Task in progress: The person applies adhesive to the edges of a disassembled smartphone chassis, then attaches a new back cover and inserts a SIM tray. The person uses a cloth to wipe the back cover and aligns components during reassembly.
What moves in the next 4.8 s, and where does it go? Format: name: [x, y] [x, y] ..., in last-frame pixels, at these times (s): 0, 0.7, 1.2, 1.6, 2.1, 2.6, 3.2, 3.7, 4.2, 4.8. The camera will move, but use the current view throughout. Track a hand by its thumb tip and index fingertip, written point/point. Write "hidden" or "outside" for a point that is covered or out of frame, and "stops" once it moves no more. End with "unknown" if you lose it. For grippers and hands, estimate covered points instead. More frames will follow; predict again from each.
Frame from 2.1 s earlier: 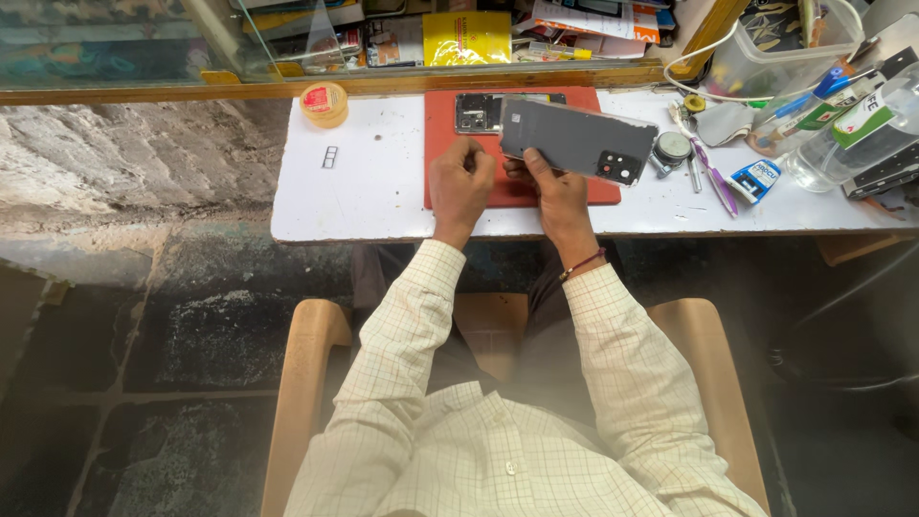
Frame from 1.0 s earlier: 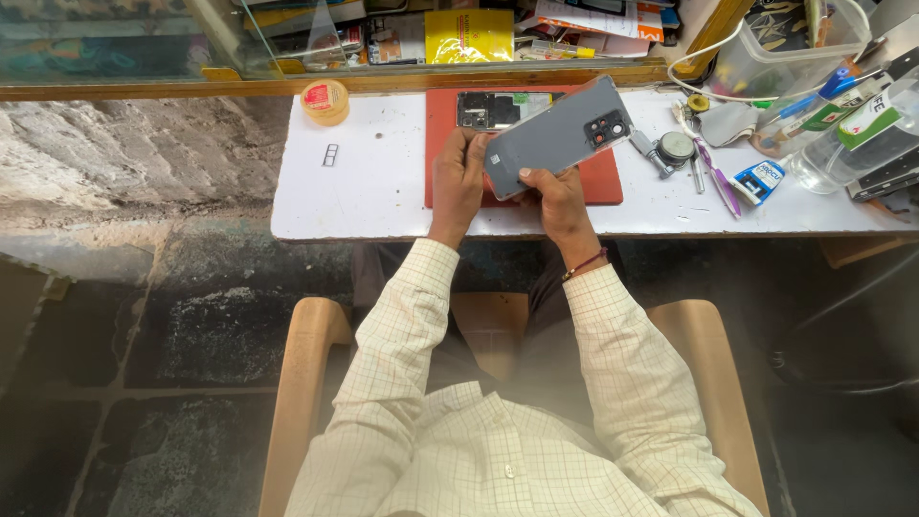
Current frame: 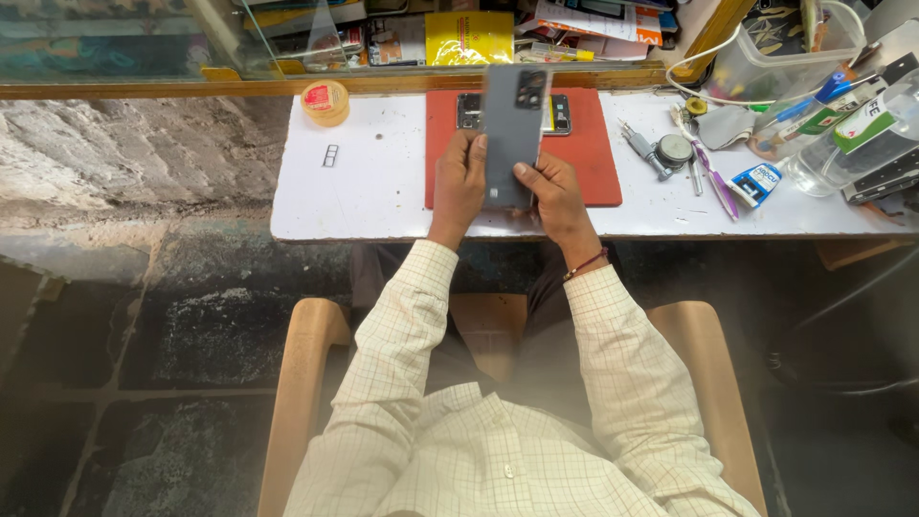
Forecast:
phone back cover: [514, 136] [491, 164] [507, 158] [490, 186] [485, 197] stops
small beige cloth: [724, 124] [724, 124] [724, 124] [724, 124] [724, 124] [726, 122] [709, 124] [616, 184] [723, 181] [667, 181]
flat grey sheet: hidden hidden hidden hidden hidden hidden hidden [633, 135] [643, 137] [728, 126]
left hand: [482, 137]/[486, 146] [423, 135]/[434, 145] [446, 130]/[455, 130] [472, 141]/[458, 125] [470, 155]/[451, 149] [442, 136]/[440, 139] [464, 142]/[462, 147] [577, 164]/[589, 169] [622, 131]/[630, 132] [641, 171]/[650, 170]
right hand: [520, 163]/[509, 171] [521, 189]/[512, 160] [548, 153]/[548, 147] [531, 165]/[523, 190] [551, 155]/[543, 155] [749, 142]/[735, 123] [725, 125]/[726, 120] [626, 193]/[634, 170] [732, 191]/[752, 136] [674, 190]/[679, 178]

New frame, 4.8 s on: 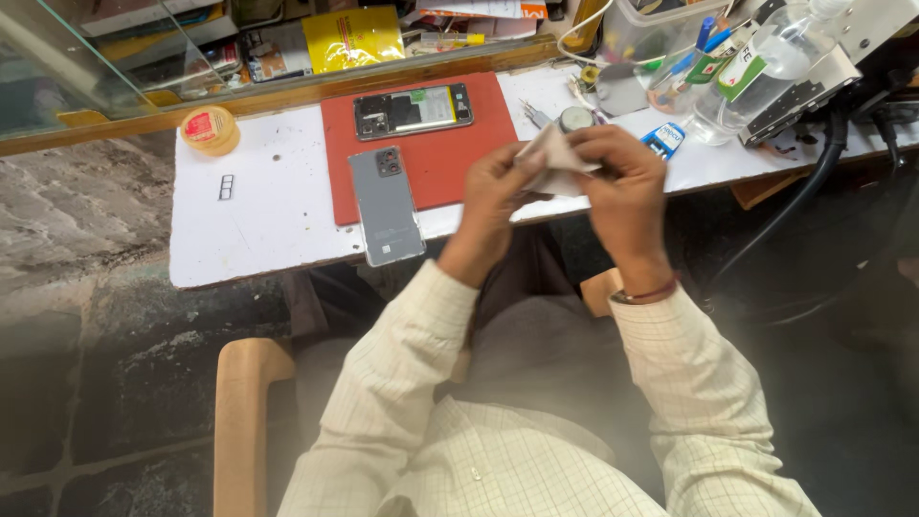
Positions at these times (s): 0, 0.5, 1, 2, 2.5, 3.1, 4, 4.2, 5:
small beige cloth: [554, 161] [492, 210] [461, 227] [354, 179] [381, 165] stops
grey precision screwdriver: [537, 118] [537, 118] [537, 118] [582, 85] [453, 150] [415, 131] [428, 138] [428, 137] [437, 141]
left hand: [535, 152]/[549, 148] [457, 202]/[471, 178] [442, 212]/[456, 206] [356, 160]/[354, 148] [387, 149]/[382, 140] [387, 153]/[384, 145] [382, 154]/[385, 146] [383, 155]/[383, 146] [388, 162]/[385, 154]
right hand: [568, 167]/[569, 154] [514, 195]/[506, 186] [503, 223]/[484, 216] [572, 90]/[581, 79] [451, 157]/[454, 140] [402, 140]/[408, 134] [409, 145]/[405, 141] [410, 144]/[407, 141] [416, 146]/[412, 147]

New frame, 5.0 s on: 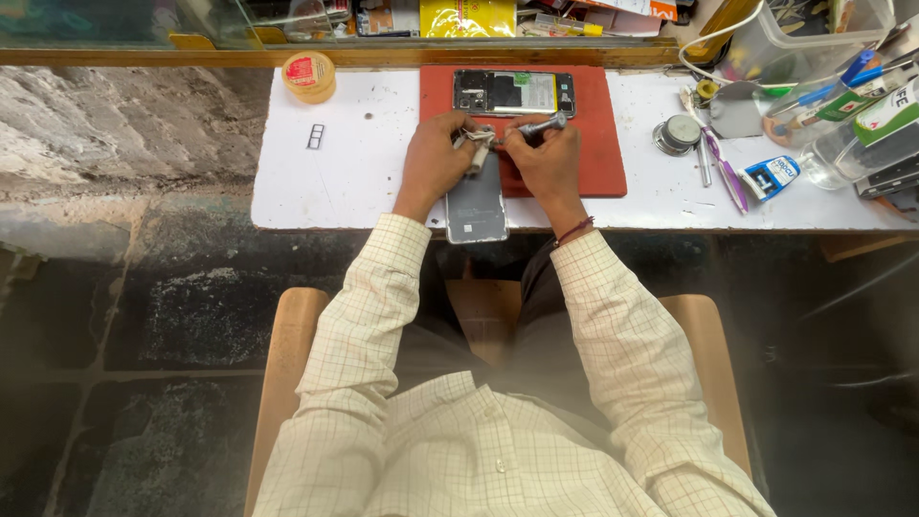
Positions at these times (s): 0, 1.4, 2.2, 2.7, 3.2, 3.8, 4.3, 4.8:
small beige cloth: [480, 148] [454, 109] [450, 107] [459, 101] [463, 101] [468, 109] [467, 109] [366, 90]
grey precision screwdriver: [536, 128] [511, 92] [524, 86] [525, 85] [514, 90] [528, 87] [528, 87] [627, 68]
left hand: [475, 141]/[474, 132] [452, 95]/[445, 87] [447, 89]/[442, 85] [458, 85]/[450, 82] [463, 86]/[456, 81] [471, 90]/[466, 83] [471, 89]/[466, 83] [365, 88]/[361, 88]
right hand: [509, 130]/[504, 130] [488, 98]/[485, 86] [499, 87]/[498, 77] [500, 85]/[499, 75] [491, 91]/[489, 82] [504, 89]/[500, 86] [504, 91]/[498, 85] [610, 62]/[609, 75]

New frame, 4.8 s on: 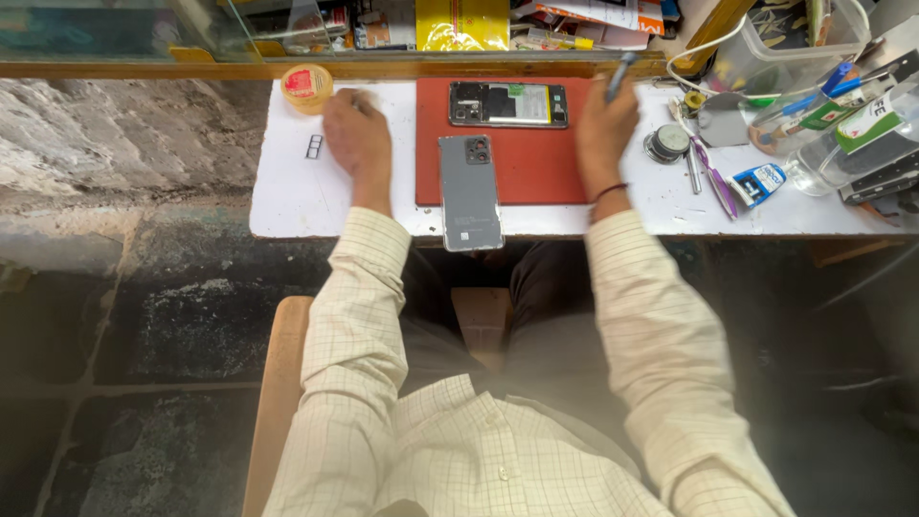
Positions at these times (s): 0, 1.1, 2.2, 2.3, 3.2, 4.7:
phone back cover: [470, 192] [508, 187] [597, 171] [599, 176] [505, 132] [493, 149]
smartphone chassis: [508, 105] [508, 105] [509, 111] [508, 123] [503, 159] [507, 138]
small beige cloth: [362, 101] [355, 123] stops
grey precision screwdriver: [617, 79] [611, 116] stops
left hand: [361, 99]/[357, 99] [412, 106]/[420, 98] [473, 144]/[463, 75] [472, 160]/[459, 92] [467, 173]/[451, 109] [446, 132]/[444, 120]
right hand: [601, 73]/[600, 86] [539, 216]/[536, 197] [654, 202]/[664, 189] [660, 198]/[667, 188] [566, 138]/[566, 127] [524, 138]/[520, 133]

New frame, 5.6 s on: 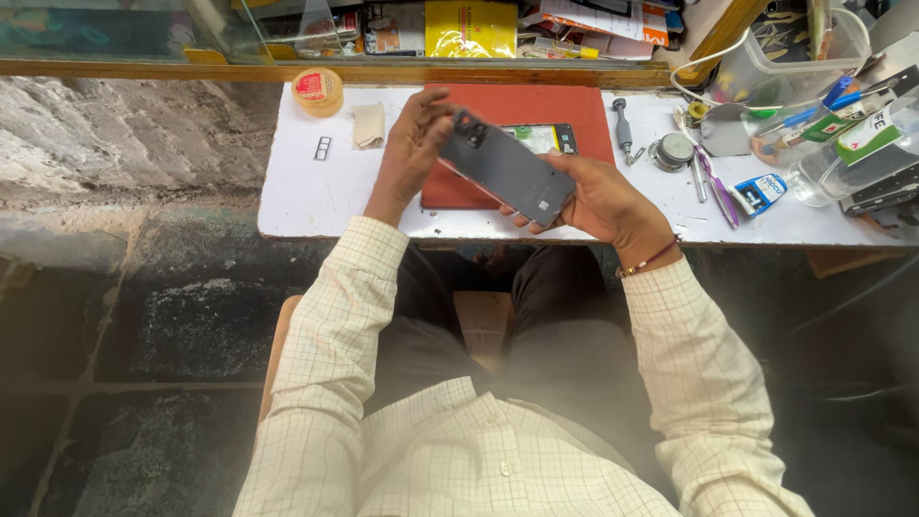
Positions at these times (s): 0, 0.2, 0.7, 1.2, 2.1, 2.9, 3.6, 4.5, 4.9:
phone back cover: [503, 168] [532, 143] [512, 138] [514, 136] [514, 143] [520, 145] [523, 143] [523, 134] [510, 124]
smartphone chassis: [526, 141] [489, 151] [505, 166] [514, 157] [514, 148] [520, 149] [524, 148] [523, 137] [510, 124]
left hand: [448, 123]/[446, 95] [479, 172]/[454, 111] [480, 177]/[451, 98] [477, 170]/[460, 91] [467, 139]/[461, 111] [469, 136]/[465, 110] [467, 133]/[465, 123] [485, 112]/[484, 117] [524, 70]/[532, 58]
right hand: [550, 151]/[510, 174] [587, 142]/[534, 152] [540, 182]/[537, 137] [552, 168]/[533, 130] [546, 179]/[536, 135] [560, 137]/[571, 109] [568, 130]/[574, 114] [577, 129]/[579, 113] [545, 92]/[547, 65]

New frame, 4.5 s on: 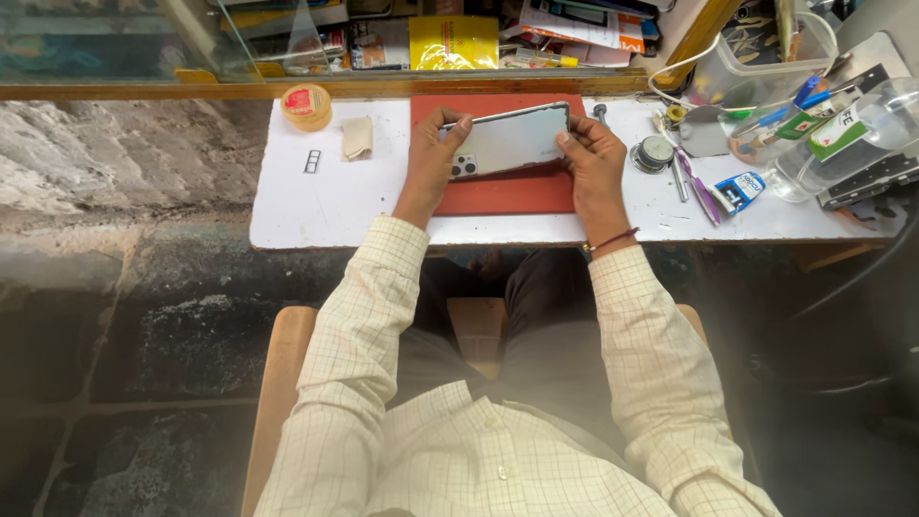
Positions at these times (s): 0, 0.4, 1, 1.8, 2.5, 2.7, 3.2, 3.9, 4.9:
phone back cover: [507, 141] [492, 132] [496, 122] [502, 158] [529, 127] [514, 133] [499, 170] [513, 168] [500, 167]
smartphone chassis: [507, 144] [492, 132] [496, 122] [502, 149] [529, 127] [514, 136] [499, 173] [514, 171] [500, 170]
left hand: [469, 121]/[468, 126] [503, 80]/[511, 68] [454, 85]/[459, 77] [478, 142]/[471, 136] [492, 156]/[504, 155] [477, 172]/[439, 138] [471, 196]/[462, 165] [463, 192]/[463, 162] [316, 169]/[307, 169]
right hand: [559, 134]/[561, 118] [525, 100]/[525, 75] [509, 108]/[512, 100] [548, 146]/[544, 137] [537, 132]/[539, 110] [527, 122]/[523, 96] [498, 160]/[507, 149] [459, 207]/[480, 149] [501, 197]/[503, 152]

